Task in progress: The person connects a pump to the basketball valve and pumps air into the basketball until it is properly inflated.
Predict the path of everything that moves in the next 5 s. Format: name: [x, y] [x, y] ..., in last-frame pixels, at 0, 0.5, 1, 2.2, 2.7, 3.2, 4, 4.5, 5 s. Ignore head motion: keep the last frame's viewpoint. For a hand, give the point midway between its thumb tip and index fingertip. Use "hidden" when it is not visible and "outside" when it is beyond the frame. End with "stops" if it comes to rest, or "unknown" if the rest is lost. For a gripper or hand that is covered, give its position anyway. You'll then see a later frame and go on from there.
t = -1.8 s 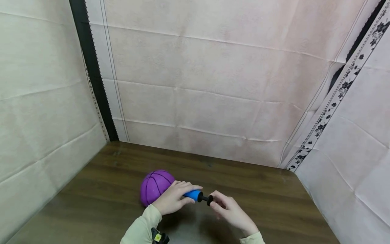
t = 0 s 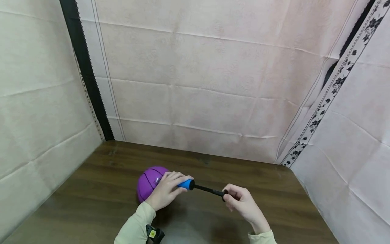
blue and black hand pump: [188, 184] [195, 193] [185, 183] [193, 192] [183, 183] [189, 188] [188, 186] [192, 191] [194, 194]
left hand: [191, 185] [197, 193] [187, 183] [195, 191] [184, 183] [191, 188] [190, 187] [194, 190] [196, 194]
right hand: [221, 198] [204, 201] [222, 199] [203, 199] [219, 199] [211, 199] [225, 199] [216, 200] [204, 202]

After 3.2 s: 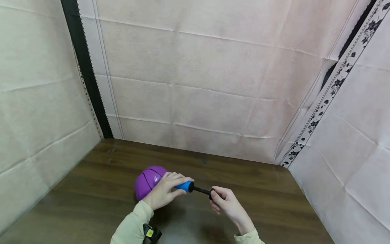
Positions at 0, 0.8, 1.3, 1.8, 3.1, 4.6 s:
blue and black hand pump: [187, 186] [186, 185] [190, 189] [192, 193] [192, 191] [193, 188]
small purple basketball: [152, 184] [154, 184] [154, 186] [156, 187] [155, 187] [160, 185]
left hand: [189, 186] [189, 185] [192, 189] [194, 193] [194, 190] [195, 188]
right hand: [209, 198] [223, 198] [213, 199] [201, 201] [201, 197] [210, 195]

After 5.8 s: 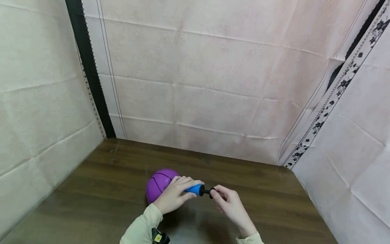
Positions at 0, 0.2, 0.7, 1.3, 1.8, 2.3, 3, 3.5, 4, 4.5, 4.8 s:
blue and black hand pump: [197, 189] [191, 184] [192, 185] [198, 189] [187, 181] [196, 188] [190, 187] [196, 190] [190, 186] [195, 190] [187, 182]
left hand: [199, 189] [194, 184] [195, 185] [200, 188] [191, 181] [196, 187] [194, 187] [197, 189] [193, 186] [196, 189] [189, 182]
right hand: [210, 194] [223, 190] [220, 192] [212, 194] [221, 193] [207, 195] [209, 197] [216, 199] [218, 199] [207, 196] [230, 194]

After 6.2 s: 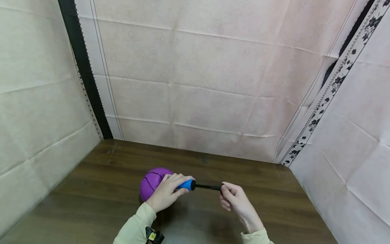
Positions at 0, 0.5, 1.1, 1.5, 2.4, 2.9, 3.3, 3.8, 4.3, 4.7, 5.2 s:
blue and black hand pump: [189, 184] [194, 190] [193, 189] [185, 181] [192, 187] [191, 185] [195, 189] [195, 189] [189, 183] [194, 188] [189, 182]
right hand: [221, 192] [202, 195] [205, 195] [228, 192] [214, 192] [219, 191] [205, 193] [207, 193] [222, 190] [204, 193] [228, 189]

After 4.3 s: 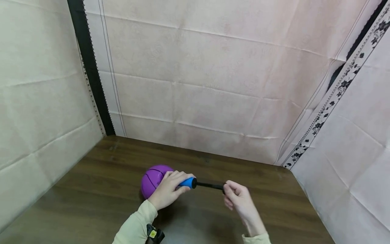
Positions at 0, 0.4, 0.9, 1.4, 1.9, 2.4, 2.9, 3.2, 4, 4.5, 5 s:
blue and black hand pump: [190, 182] [195, 187] [190, 182] [195, 187] [190, 183] [198, 189] [191, 182] [195, 187] [194, 186] [194, 186] [190, 184]
left hand: [193, 183] [197, 188] [192, 182] [197, 188] [194, 184] [200, 189] [195, 184] [198, 188] [198, 187] [197, 187] [193, 185]
right hand: [223, 191] [205, 193] [229, 190] [204, 195] [216, 197] [207, 196] [221, 196] [206, 196] [212, 195] [213, 195] [224, 199]

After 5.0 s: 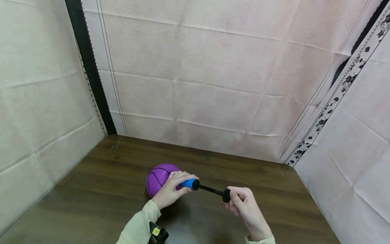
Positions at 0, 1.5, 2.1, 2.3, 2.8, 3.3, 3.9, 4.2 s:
right hand: [226, 199] [215, 191] [228, 190] [217, 192] [222, 193] [215, 193] [229, 193] [223, 194]

